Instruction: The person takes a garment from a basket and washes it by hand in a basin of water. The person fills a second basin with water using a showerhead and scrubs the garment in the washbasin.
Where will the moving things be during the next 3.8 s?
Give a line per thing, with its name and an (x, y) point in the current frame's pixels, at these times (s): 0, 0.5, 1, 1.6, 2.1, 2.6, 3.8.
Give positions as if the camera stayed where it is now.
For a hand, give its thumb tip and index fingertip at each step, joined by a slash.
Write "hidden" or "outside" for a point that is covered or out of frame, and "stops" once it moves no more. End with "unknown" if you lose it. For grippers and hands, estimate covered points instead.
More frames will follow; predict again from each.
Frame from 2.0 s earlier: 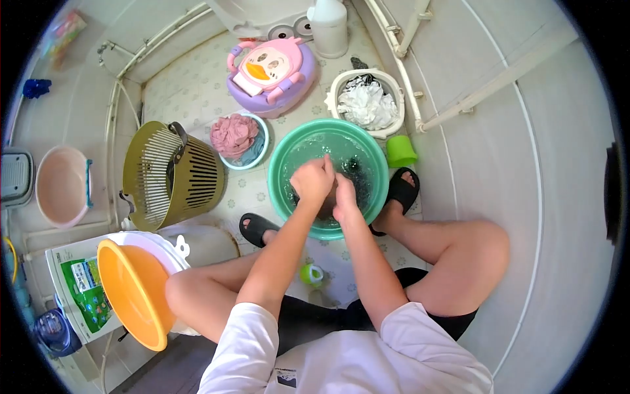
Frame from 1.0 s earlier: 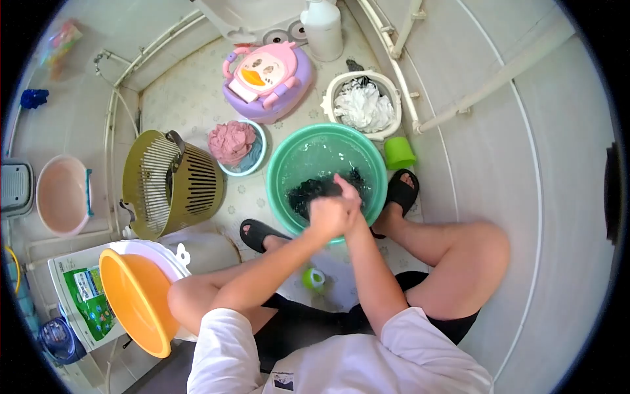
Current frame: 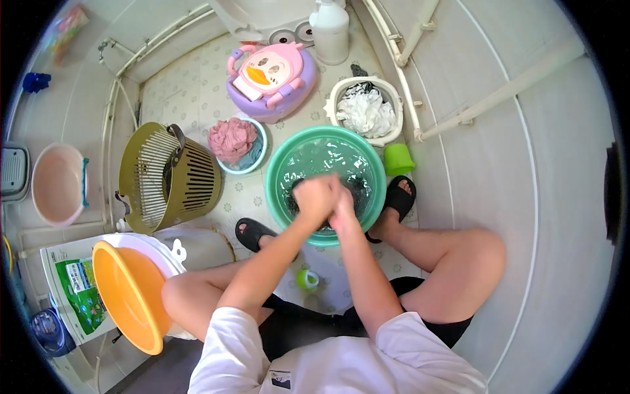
black garment: (327, 199) (315, 192) (318, 201) (326, 183) (321, 189) (326, 189) (315, 196)
left hand: (336, 176)/(330, 188) (355, 195)/(345, 202) (341, 178)/(333, 188) (317, 198)/(321, 181) (324, 197)/(326, 181) (320, 187)/(317, 159) (344, 180)/(336, 190)
right hand: (332, 180)/(323, 180) (341, 174)/(332, 176) (336, 177)/(326, 181) (333, 191)/(346, 178) (335, 193)/(341, 181) (342, 166)/(338, 169) (339, 177)/(330, 176)

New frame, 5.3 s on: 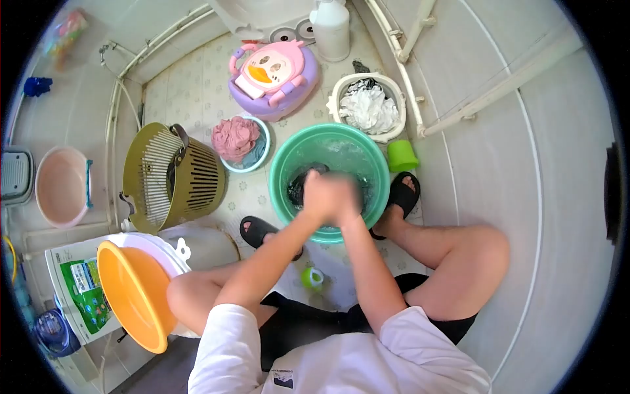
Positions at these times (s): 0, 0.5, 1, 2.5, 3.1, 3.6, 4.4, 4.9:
black garment: (311, 185) (325, 185) (317, 176) (326, 191) (334, 196) (325, 186) (321, 187) (320, 187)
left hand: (345, 180)/(336, 190) (307, 167)/(302, 156) (310, 188)/(287, 171) (319, 194)/(314, 191) (322, 170)/(318, 181) (353, 182)/(348, 189) (353, 190)/(348, 198) (361, 195)/(354, 203)
right hand: (334, 176)/(322, 176) (346, 164)/(356, 155) (318, 200)/(328, 182) (333, 192)/(341, 176) (348, 174)/(344, 179) (344, 174)/(335, 178) (340, 169)/(335, 180) (346, 169)/(342, 184)

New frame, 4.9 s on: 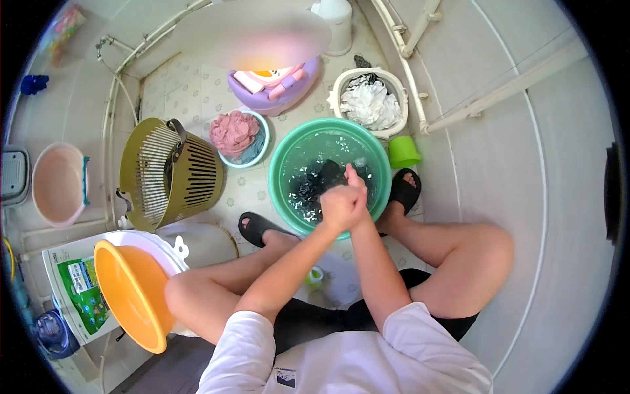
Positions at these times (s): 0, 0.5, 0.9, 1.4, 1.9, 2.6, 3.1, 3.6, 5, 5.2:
black garment: (321, 183) (319, 193) (324, 195) (336, 197) (319, 184) (324, 190) (329, 186) (328, 184) (334, 188) (336, 187)
left hand: (363, 192)/(356, 200) (279, 149)/(300, 160) (318, 166)/(319, 167) (337, 169)/(331, 180) (361, 190)/(354, 197) (295, 155)/(310, 165) (332, 193)/(329, 181) (370, 201)/(359, 209) (323, 204)/(310, 194) (310, 196)/(306, 187)
right hand: (348, 165)/(343, 180) (322, 174)/(326, 178) (336, 166)/(337, 169) (355, 160)/(347, 174) (346, 165)/(341, 176) (340, 165)/(345, 157) (345, 164)/(340, 169) (358, 165)/(345, 168) (366, 154)/(354, 156) (375, 157)/(366, 158)

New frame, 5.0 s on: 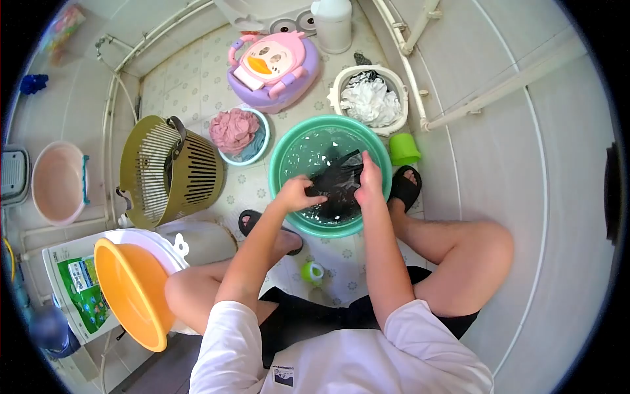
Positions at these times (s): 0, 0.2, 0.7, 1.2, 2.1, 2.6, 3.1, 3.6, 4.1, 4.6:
black garment: (335, 185) (336, 184) (330, 187) (328, 175) (327, 181) (325, 167) (325, 176) (326, 170) (323, 177) (336, 185)
left hand: (324, 201)/(310, 191) (311, 193)/(307, 184) (325, 163)/(323, 171) (362, 178)/(351, 187) (307, 160)/(305, 155) (323, 191)/(319, 176) (329, 191)/(320, 184) (351, 188)/(344, 190) (356, 175)/(351, 186) (324, 181)/(316, 178)
right hand: (367, 151)/(354, 153) (375, 154)/(366, 155) (342, 157)/(344, 175) (352, 166)/(345, 171) (350, 155)/(355, 155) (332, 192)/(337, 176) (341, 176)/(344, 176) (357, 163)/(353, 166) (350, 168)/(345, 180) (366, 161)/(359, 172)

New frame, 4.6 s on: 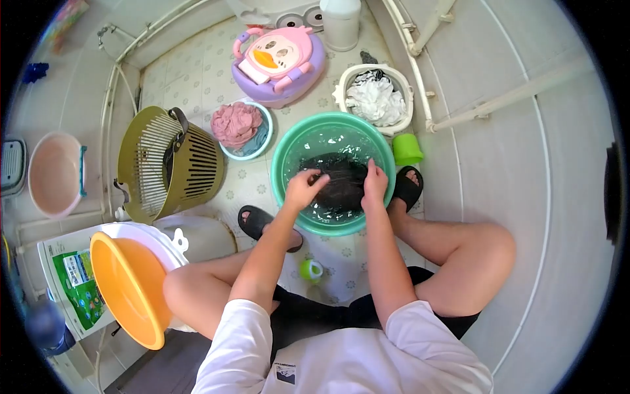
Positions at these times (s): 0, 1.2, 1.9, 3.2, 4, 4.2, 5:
black garment: (340, 183) (330, 182) (324, 173) (336, 185) (324, 172) (334, 187) (335, 179)
left hand: (328, 179)/(320, 175) (311, 173)/(308, 171) (354, 168)/(349, 178) (319, 164)/(316, 161) (346, 172)/(340, 176) (328, 161)/(318, 166) (338, 199)/(323, 173)
right hand: (371, 160)/(364, 171) (345, 171)/(348, 166) (338, 175)/(342, 171) (338, 173)/(343, 179) (345, 166)/(336, 171) (341, 170)/(334, 177) (335, 179)/(352, 162)

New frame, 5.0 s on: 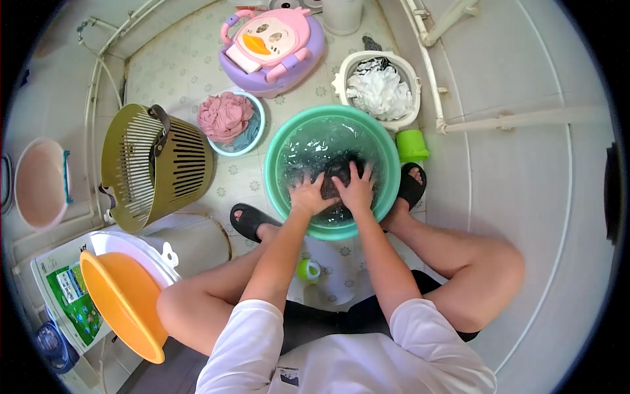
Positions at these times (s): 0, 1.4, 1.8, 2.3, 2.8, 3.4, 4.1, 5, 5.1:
black garment: (335, 179) (327, 184) (326, 188) (310, 201) stops
orange plastic basin: (123, 305) (123, 305) (123, 305) (123, 305) (124, 307) (125, 304) (115, 292) (89, 276) (90, 270)
left hand: (337, 201)/(321, 172) (324, 193)/(320, 172) (321, 185)/(316, 170) (222, 187)/(218, 168) (94, 298)/(83, 289) (118, 327)/(117, 319) (110, 321)/(111, 308) (58, 290)/(61, 280) (59, 285)/(63, 275)
right hand: (334, 179)/(353, 160) (331, 191)/(330, 178) (329, 188)/(330, 176) (309, 172)/(307, 165) (163, 217)/(163, 210) (116, 290)/(130, 295) (110, 277)/(111, 264) (105, 249)/(102, 238) (107, 241)/(105, 232)

